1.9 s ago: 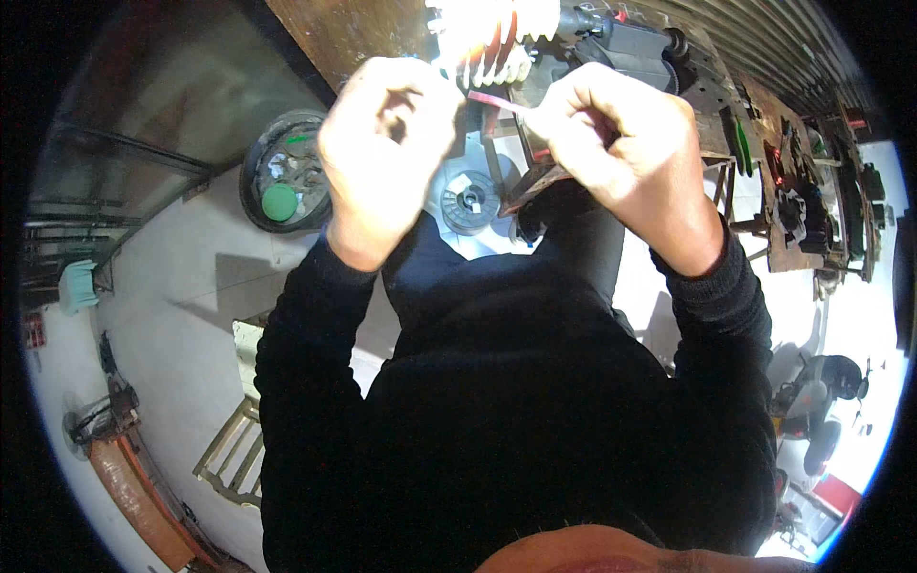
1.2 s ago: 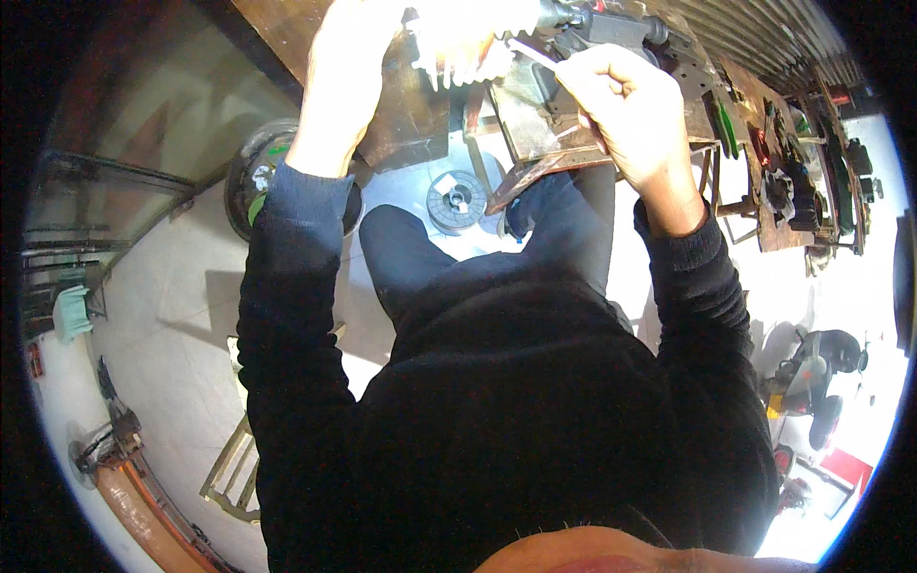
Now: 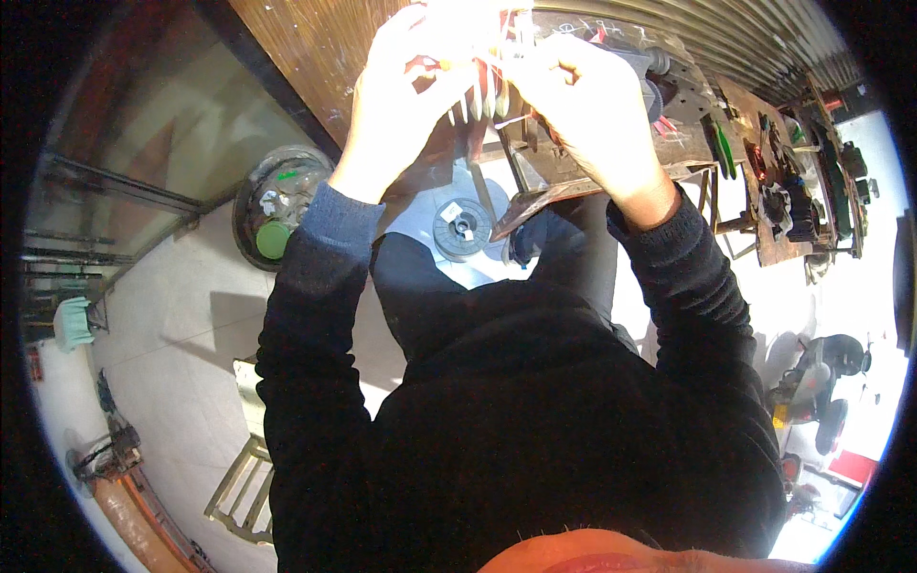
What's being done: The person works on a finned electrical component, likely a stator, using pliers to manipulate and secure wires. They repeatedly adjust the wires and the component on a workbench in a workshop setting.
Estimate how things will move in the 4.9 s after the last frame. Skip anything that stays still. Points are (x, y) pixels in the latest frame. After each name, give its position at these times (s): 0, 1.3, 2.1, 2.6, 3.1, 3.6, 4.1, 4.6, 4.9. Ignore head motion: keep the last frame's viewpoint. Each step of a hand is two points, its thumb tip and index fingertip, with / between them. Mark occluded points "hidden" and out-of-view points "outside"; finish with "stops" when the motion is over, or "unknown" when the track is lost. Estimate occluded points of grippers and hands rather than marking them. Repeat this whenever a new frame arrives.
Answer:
pink tie strip: (490, 60) (476, 54) (482, 61) (478, 62) (469, 74) (475, 54) (480, 36) (476, 16) (479, 22)
left hand: (470, 75)/(436, 21) (474, 66)/(465, 24) (482, 54)/(489, 26) (536, 81)/(547, 60) (529, 75)/(545, 64) (517, 48)/(538, 46) (456, 17)/(473, 46) (461, 24)/(455, 34) (473, 26)/(457, 9)
right hand: (521, 81)/(523, 73) (486, 72)/(509, 68) (489, 73)/(504, 72) (481, 80)/(497, 77) (479, 77)/(491, 67) (475, 77)/(473, 48) (476, 65)/(478, 45) (490, 46)/(479, 21) (493, 40)/(484, 20)

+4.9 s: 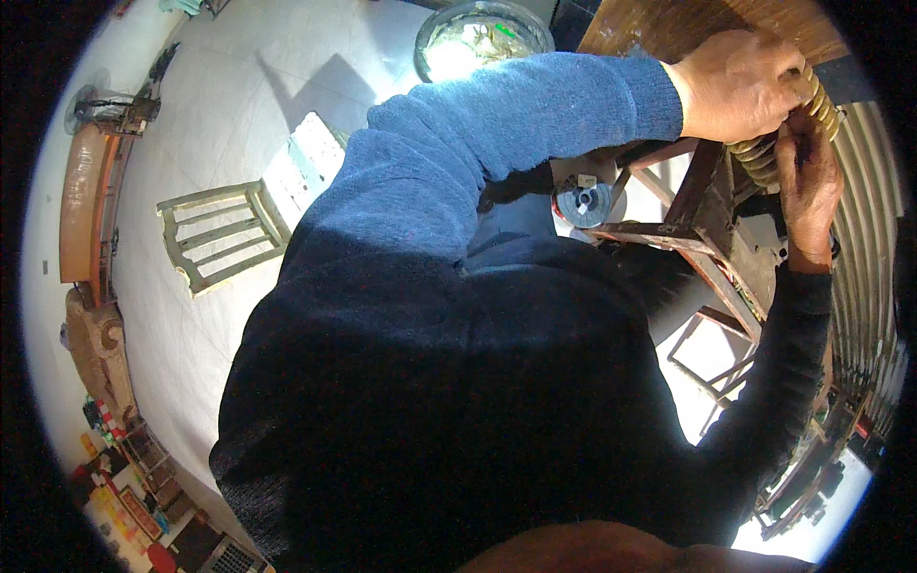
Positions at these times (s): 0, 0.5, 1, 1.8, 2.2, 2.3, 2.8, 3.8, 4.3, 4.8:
pink tie strip: (792, 114) (797, 127) (803, 142) hidden hidden hidden hidden (782, 98) hidden hidden
left hand: (792, 113)/(791, 95) (773, 123)/(780, 116) (788, 125)/(787, 114) unknown
right hand: (785, 130)/(791, 115) (788, 133)/(795, 116) (811, 170)/(813, 160) (850, 188)/(842, 118) (824, 140)/(800, 85) (821, 142)/(802, 87) (820, 144)/(810, 100) (804, 130)/(793, 97) (828, 147)/(803, 91) (822, 140)/(798, 88)

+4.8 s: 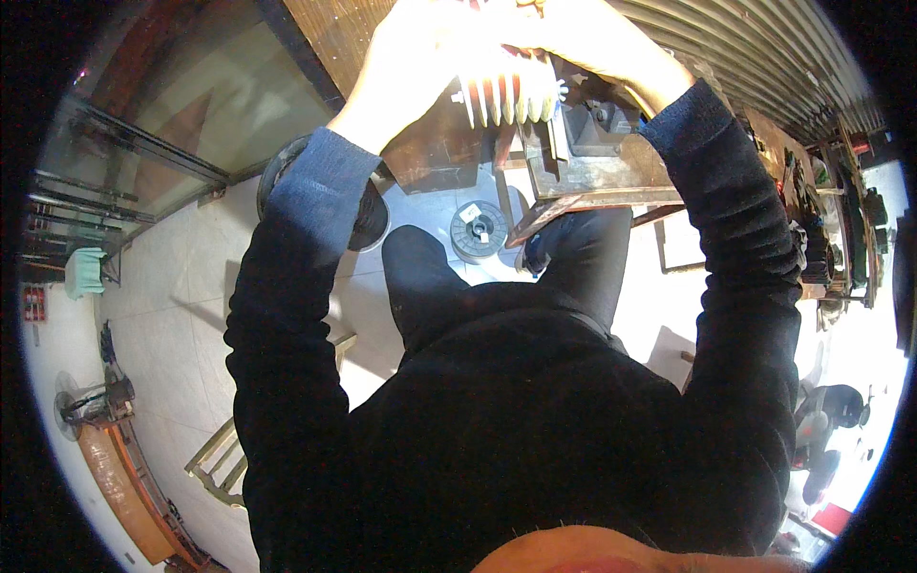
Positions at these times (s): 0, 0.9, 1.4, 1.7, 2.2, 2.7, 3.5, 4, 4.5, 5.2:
cream finned coil winding form with copper wire: (507, 74) (507, 74) (507, 74) (514, 54) (550, 50) (513, 50) (519, 53) (505, 46) stops
pink tie strip: hidden (484, 36) (480, 24) (491, 39) (509, 66) stops
pink tie strip: hidden hidden hidden hidden (691, 137) (680, 129) (667, 120) (689, 110) (683, 171) (668, 185)
left hand: (468, 42)/outside (462, 31)/outside (457, 23)/outside (467, 41)/outside (467, 67)/outside (431, 58)/outside (451, 66)/outside (574, 64)/(588, 0) (679, 160)/(674, 144) (664, 164)/(663, 156)
right hand: (513, 31)/(465, 12) (490, 35)/(485, 14) (514, 62)/(509, 40) (582, 111)/(578, 79) (726, 155)/(730, 134) (706, 163)/(709, 151) (681, 142)/(688, 143) (703, 150)/(706, 147) (699, 199)/(705, 193) (704, 195)/(697, 179)

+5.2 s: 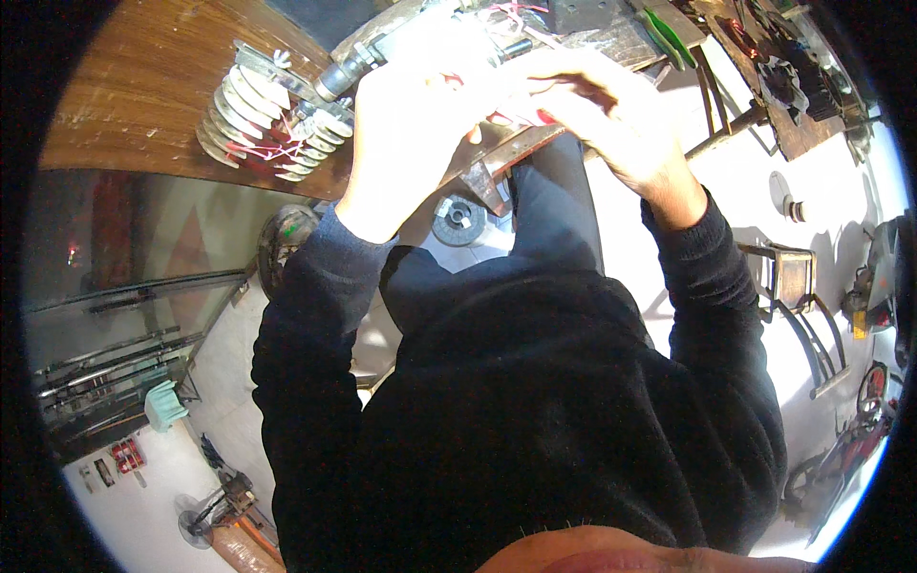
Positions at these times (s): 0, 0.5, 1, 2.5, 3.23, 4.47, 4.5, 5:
cream finned coil winding form with copper wire: (272, 126) (272, 126) (272, 126) (272, 126) (264, 148) (244, 189) stops
pink tie strip: (519, 115) (529, 118) (528, 125) (421, 185) (298, 169) (301, 153) stops
left hand: (482, 103)/(485, 91) (461, 106)/(468, 80) (460, 114)/(473, 89) (389, 173)/(388, 157) (269, 177)/(257, 161) (276, 158)/(270, 143) (278, 156)/(272, 141) (281, 152)/(275, 134)
right hand: (555, 103)/(541, 88) (525, 96)/(515, 84) (515, 98)/(511, 82) (414, 187)/(396, 150) (308, 185)/(312, 177) (295, 186)/(306, 188) (294, 187)/(305, 189) (291, 177)/(295, 169)

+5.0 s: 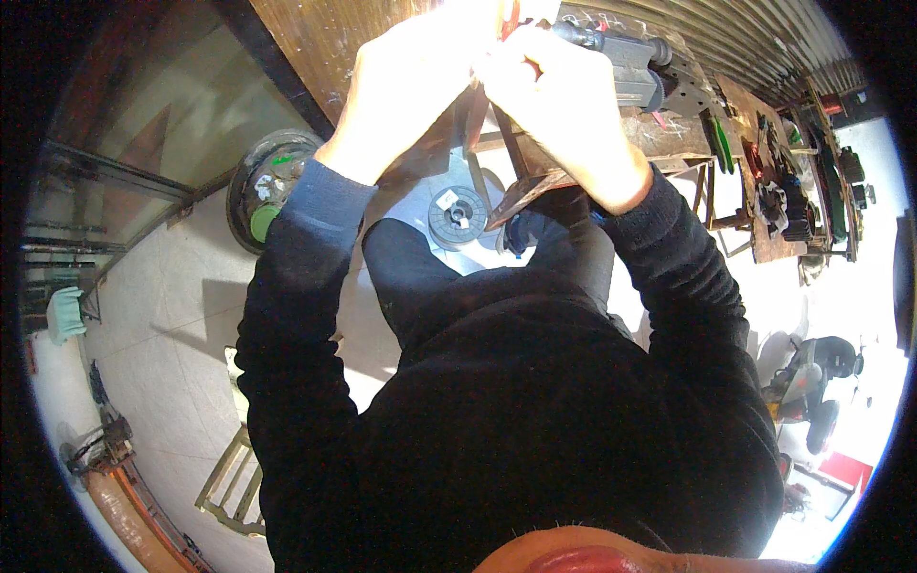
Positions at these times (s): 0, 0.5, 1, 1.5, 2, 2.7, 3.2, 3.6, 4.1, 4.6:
pink tie strip: (479, 69) (488, 55) hidden hidden hidden hidden hidden (431, 31) hidden hidden
left hand: (464, 50)/(459, 30) (431, 61)/(429, 46) (420, 65)/(414, 53) (414, 7)/outside (433, 7)/outside (417, 11)/outside (435, 21)/(430, 12) (427, 22)/(418, 7) (417, 1)/outside outside
right hand: (497, 79)/(498, 75) (526, 73)/(531, 64) (462, 28)/outside (478, 22)/outside (523, 14)/outside (479, 16)/outside (473, 5)/outside outside outside outside

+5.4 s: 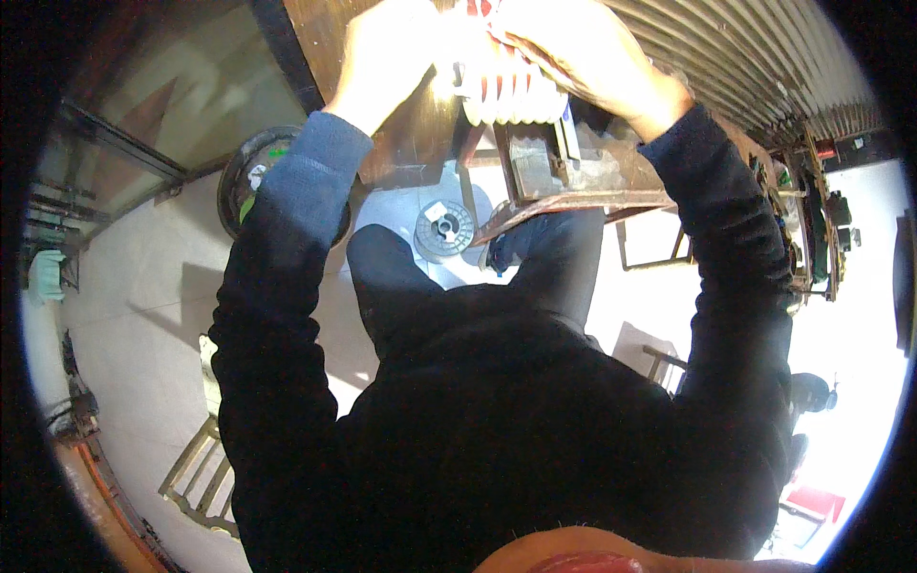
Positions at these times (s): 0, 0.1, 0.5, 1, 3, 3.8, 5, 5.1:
cream finned coil winding form with copper wire: (504, 69) (504, 69) (529, 63) (561, 51) (516, 72) (523, 79) (504, 76) (506, 76)
green-handled pliers: hidden hidden (720, 180) (720, 180) (726, 198) (575, 184) (571, 192) (572, 193)
left hand: (452, 2)/outside outside (474, 3)/outside (475, 30)/outside (480, 129)/(465, 90) (493, 118)/(488, 82) (452, 65)/(459, 49) (449, 66)/(456, 52)
right hand: (519, 61)/(489, 37) (528, 44)/(502, 17) (594, 86)/(599, 61) (590, 163)/(590, 142) (732, 202)/(725, 196) (572, 218)/(553, 199) (574, 218)/(556, 211) (575, 217)/(556, 211)

